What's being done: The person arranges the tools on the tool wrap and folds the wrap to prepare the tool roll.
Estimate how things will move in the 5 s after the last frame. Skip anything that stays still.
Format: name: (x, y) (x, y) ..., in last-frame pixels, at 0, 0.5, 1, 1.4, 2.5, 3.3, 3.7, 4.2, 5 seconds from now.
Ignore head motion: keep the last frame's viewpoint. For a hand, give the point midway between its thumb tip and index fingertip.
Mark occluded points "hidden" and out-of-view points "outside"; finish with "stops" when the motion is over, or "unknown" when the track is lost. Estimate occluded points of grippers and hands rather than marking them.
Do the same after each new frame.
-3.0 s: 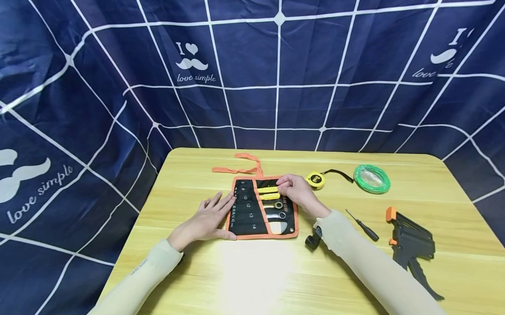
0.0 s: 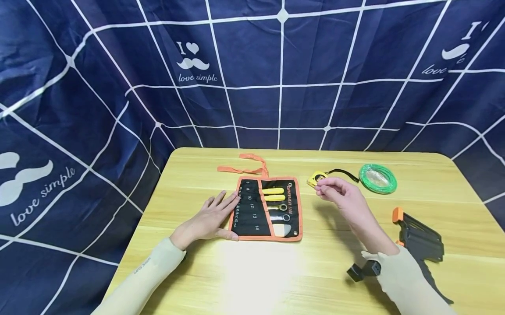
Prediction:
small black screwdriver: (369, 228) (369, 228) (369, 228) (369, 228) (363, 231) (348, 214) (338, 202) (320, 191) (291, 182)
right hand: (326, 187) (349, 193) (372, 209) (385, 226) (377, 239) (366, 212) (352, 202) (334, 190) (305, 181)

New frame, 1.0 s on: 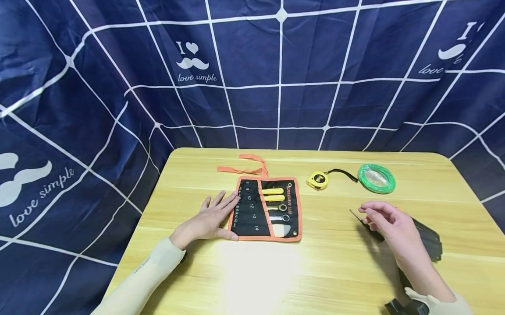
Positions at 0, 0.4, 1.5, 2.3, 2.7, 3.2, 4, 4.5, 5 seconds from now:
small black screwdriver: (363, 222) (363, 222) (362, 230) (348, 213) (337, 202) (319, 191) (291, 182) (284, 183) (283, 183)
right hand: (371, 208) (384, 225) (376, 238) (365, 212) (351, 201) (334, 190) (304, 181) (298, 181) (297, 184)

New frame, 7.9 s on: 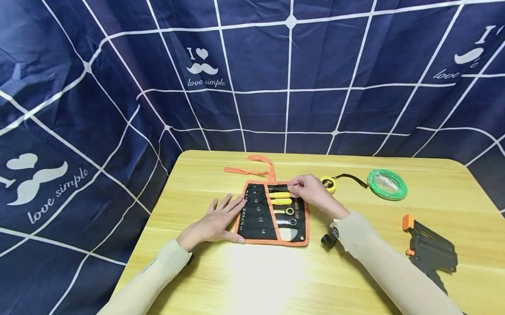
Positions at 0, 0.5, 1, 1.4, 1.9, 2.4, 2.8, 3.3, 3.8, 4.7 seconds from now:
right hand: (295, 188) (293, 187) (286, 187) (284, 186) (303, 197) (314, 231) (312, 237) (312, 228) (313, 217) (309, 224)

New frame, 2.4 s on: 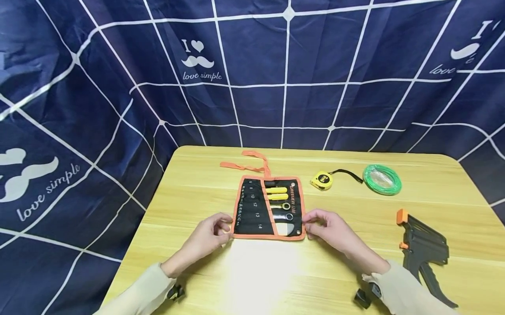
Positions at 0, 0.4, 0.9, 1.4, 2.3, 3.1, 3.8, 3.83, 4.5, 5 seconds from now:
black tool wrap with orange trim: (270, 208) (270, 208) (271, 204) (271, 200) (272, 200) (273, 197) (275, 200) (275, 200) (275, 196) (276, 192)
left hand: (240, 230) (240, 229) (244, 228) (245, 213) (247, 218) (248, 211) (250, 207) (250, 207) (250, 197) (251, 192)
right hand: (311, 226) (309, 232) (308, 223) (310, 212) (306, 220) (309, 213) (315, 213) (315, 213) (314, 203) (310, 192)

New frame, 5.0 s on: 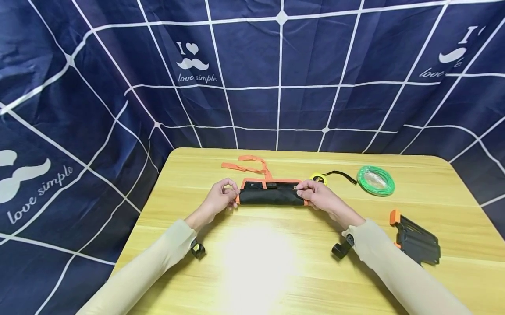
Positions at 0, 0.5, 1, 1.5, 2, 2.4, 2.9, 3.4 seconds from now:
left hand: (246, 193) (250, 195) (254, 199) (255, 206) (252, 200) (250, 195) (250, 192) (250, 191)
right hand: (305, 194) (305, 189) (304, 196) (305, 195) (304, 191) (304, 182) (302, 186) (306, 190)

